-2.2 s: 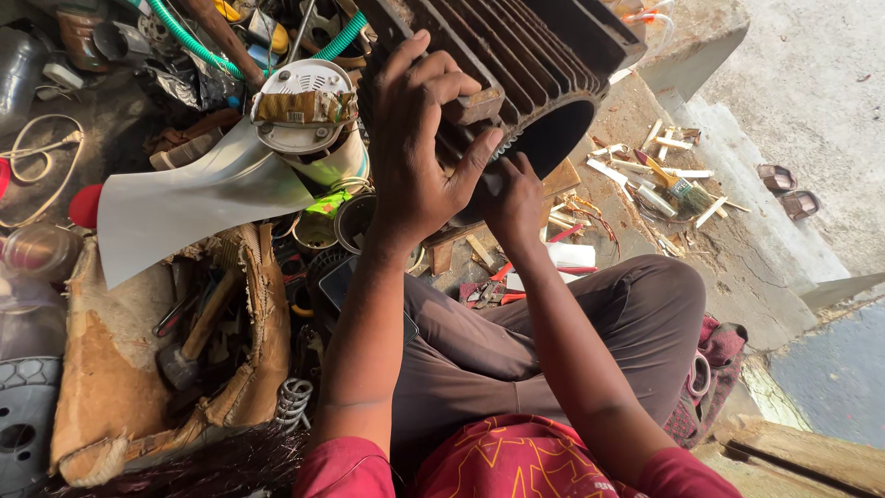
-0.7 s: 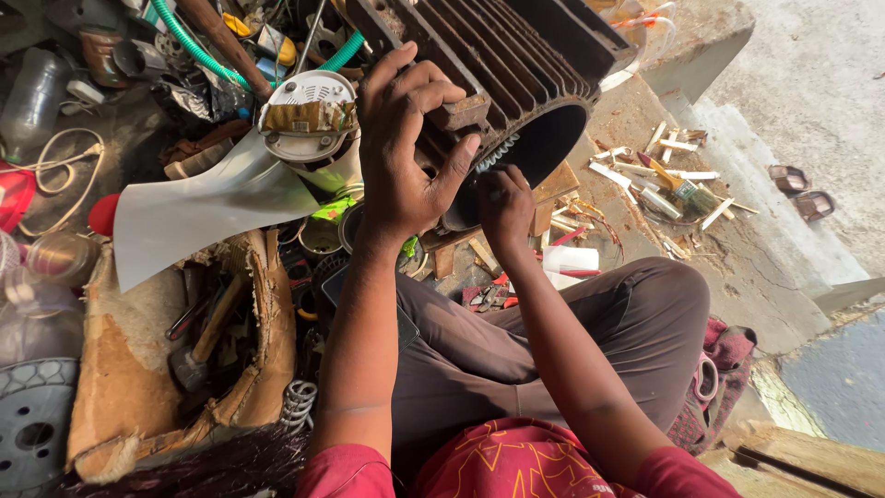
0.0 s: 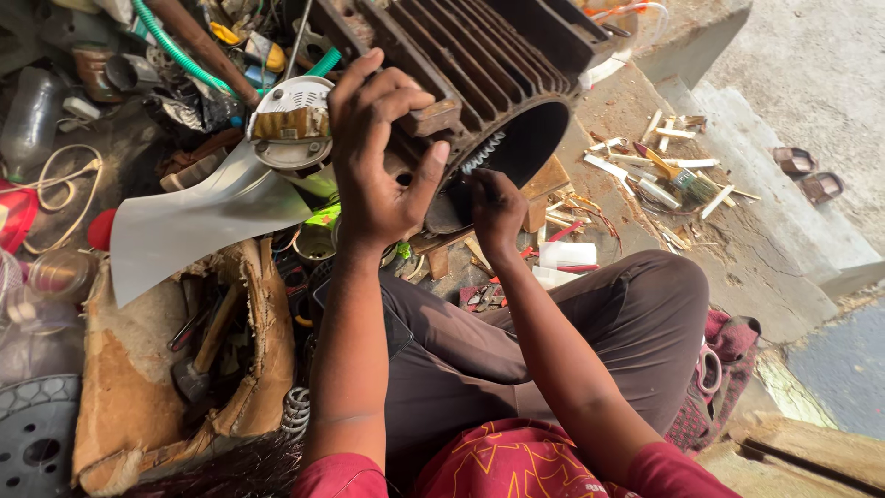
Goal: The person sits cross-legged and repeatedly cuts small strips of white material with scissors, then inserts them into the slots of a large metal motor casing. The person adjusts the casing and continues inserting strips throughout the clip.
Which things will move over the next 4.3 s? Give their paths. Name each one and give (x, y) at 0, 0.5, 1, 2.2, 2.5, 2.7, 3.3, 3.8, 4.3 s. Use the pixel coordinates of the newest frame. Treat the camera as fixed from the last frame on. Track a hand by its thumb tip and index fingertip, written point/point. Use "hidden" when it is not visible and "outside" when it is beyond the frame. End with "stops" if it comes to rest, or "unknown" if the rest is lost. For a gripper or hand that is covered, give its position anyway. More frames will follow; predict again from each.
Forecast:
finned metal motor casing: (463, 86) (462, 83) (462, 82) (449, 88) (442, 93) (444, 92) (475, 100) (519, 82) (520, 79)
left hand: (440, 142)/(424, 104) (437, 145)/(420, 103) (433, 145)/(416, 106) (281, 100)/(283, 72) (345, 67)/(366, 63) (346, 87)/(371, 87) (403, 159)/(420, 150) (462, 167)/(454, 161) (461, 167)/(457, 161)
right hand: (471, 179)/(476, 173) (466, 178)/(472, 170) (465, 176)/(468, 171) (457, 179)/(465, 171) (456, 182)/(465, 173) (463, 180)/(470, 168) (535, 116)/(517, 116) (561, 42)/(546, 43) (559, 46)/(548, 42)

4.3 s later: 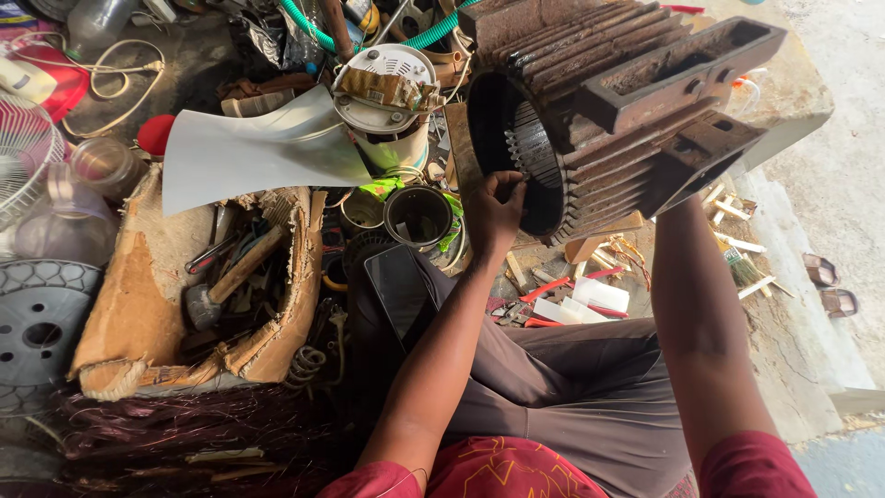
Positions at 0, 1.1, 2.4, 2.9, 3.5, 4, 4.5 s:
finned metal motor casing: (608, 118) (567, 124) (596, 129) stops
white insulation strip: hidden hidden hidden hidden (535, 278) (542, 282) (542, 305)
left hand: (523, 183)/(520, 177) (459, 151)/(450, 107) (553, 329)/(539, 284) (526, 286)/(529, 288) (538, 276)/(536, 272) stops
right hand: (653, 98)/(641, 91) (548, 211)/(546, 204) (553, 285)/(546, 265) (548, 304)/(556, 295) (538, 296)/(541, 282) (549, 282)/(549, 269) (548, 284)/(544, 280)

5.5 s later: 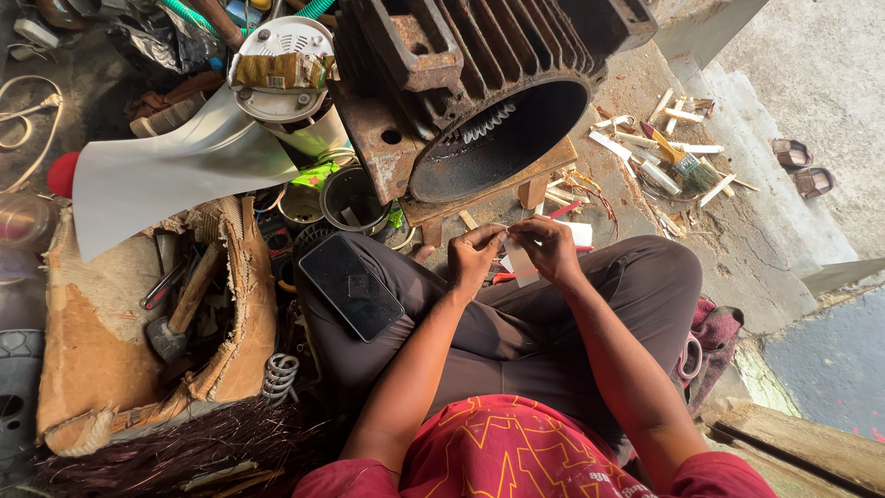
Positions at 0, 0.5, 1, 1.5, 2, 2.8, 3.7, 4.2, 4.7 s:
white insulation strip: (519, 257) (511, 248) (511, 248) (506, 246) (510, 248) (506, 250) (497, 250) (509, 243) (500, 245)
left hand: (503, 234)/(506, 229) (502, 238)/(501, 229) (505, 234)/(502, 229) (498, 229)/(496, 227) (505, 232)/(504, 229) (502, 230)/(504, 231) (483, 233)/(485, 226) (500, 236)/(496, 225) (493, 238)/(490, 228)
right hand: (514, 237)/(512, 230) (512, 238)/(510, 230) (513, 232)/(513, 228) (512, 234)/(509, 227) (514, 234)/(512, 231) (509, 236)/(508, 234) (541, 222)/(542, 219) (513, 232)/(512, 227) (506, 234)/(503, 229)

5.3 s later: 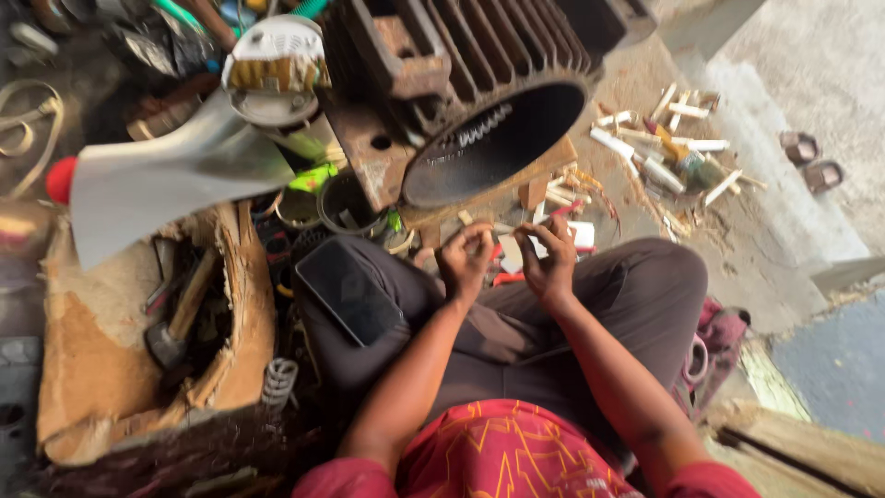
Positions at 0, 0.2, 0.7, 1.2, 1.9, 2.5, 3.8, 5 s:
right hand: (519, 236)/(523, 230) (517, 226)/(523, 225) (511, 235)/(513, 233) (531, 229)/(535, 228) (507, 239)/(503, 236) (531, 229)/(531, 225) (513, 239)/(510, 226) (517, 235)/(517, 227)

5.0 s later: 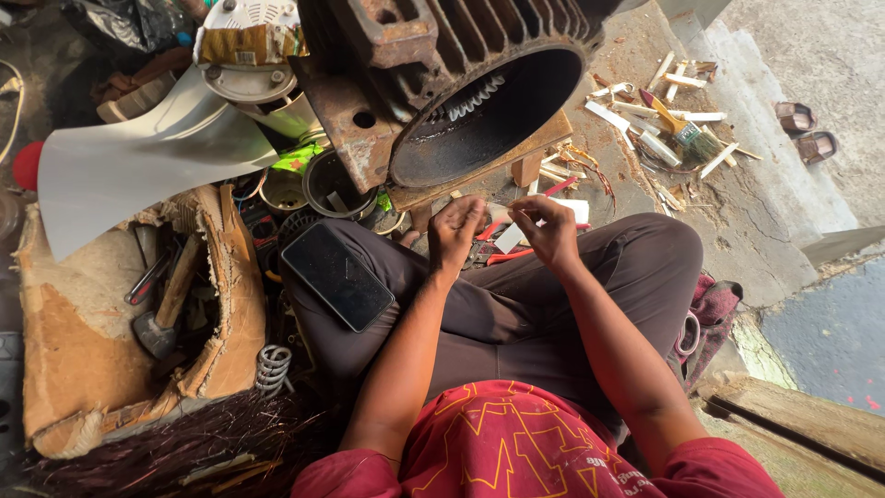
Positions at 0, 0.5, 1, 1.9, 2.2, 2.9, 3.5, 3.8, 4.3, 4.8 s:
pink-handled scissors: (689, 335) (689, 335) (679, 316) (556, 293) (550, 279) (549, 277) (548, 275) (552, 276) (554, 269) (776, 259)
white insulation strip: (494, 212) (496, 203) (491, 193) (525, 157) (520, 162) (520, 162) (525, 161) (535, 167) (538, 174) (519, 186)
left hand: (478, 204)/(480, 197) (499, 229)/(496, 214) (496, 223)/(490, 205) (531, 203)/(520, 164) (526, 208)/(514, 168) (531, 209)/(517, 171) (534, 210)/(523, 171) (540, 218)/(532, 180) (544, 224)/(535, 181) (519, 218)/(513, 182)
right hand: (512, 214)/(511, 207) (716, 269)/(715, 263) (659, 302)/(676, 304) (539, 324)/(543, 258) (536, 317)/(544, 254) (534, 318)/(541, 252) (530, 316)/(539, 254) (534, 318)/(540, 255) (532, 312)/(545, 250) (725, 261)/(771, 267)

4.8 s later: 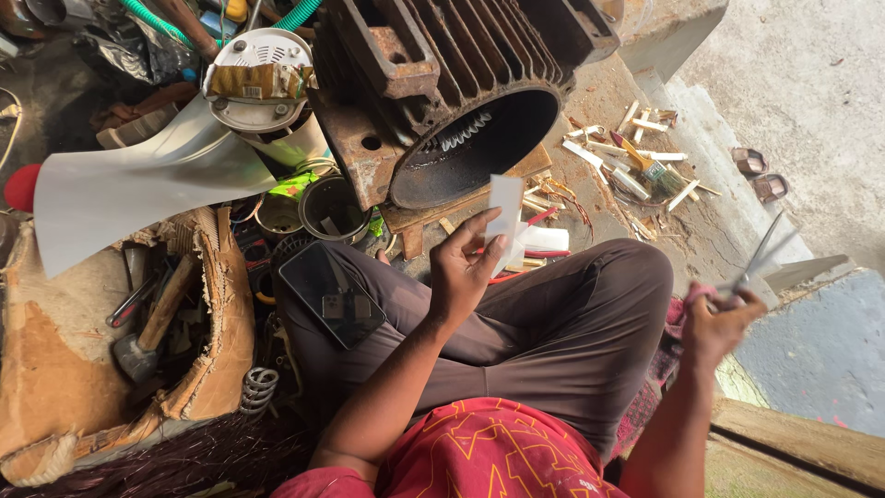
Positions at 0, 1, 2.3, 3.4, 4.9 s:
pink-handled scissors: (740, 281) (662, 357) stops
white insulation strip: (503, 210) (485, 257) (491, 273) (495, 272) (491, 264)
left hand: (504, 239)/(498, 207) (486, 250)/(483, 239) (485, 247)/(489, 243) stops
right hand: (695, 285)/(737, 290) (492, 262)/(494, 256) (496, 253)/(495, 247) stops

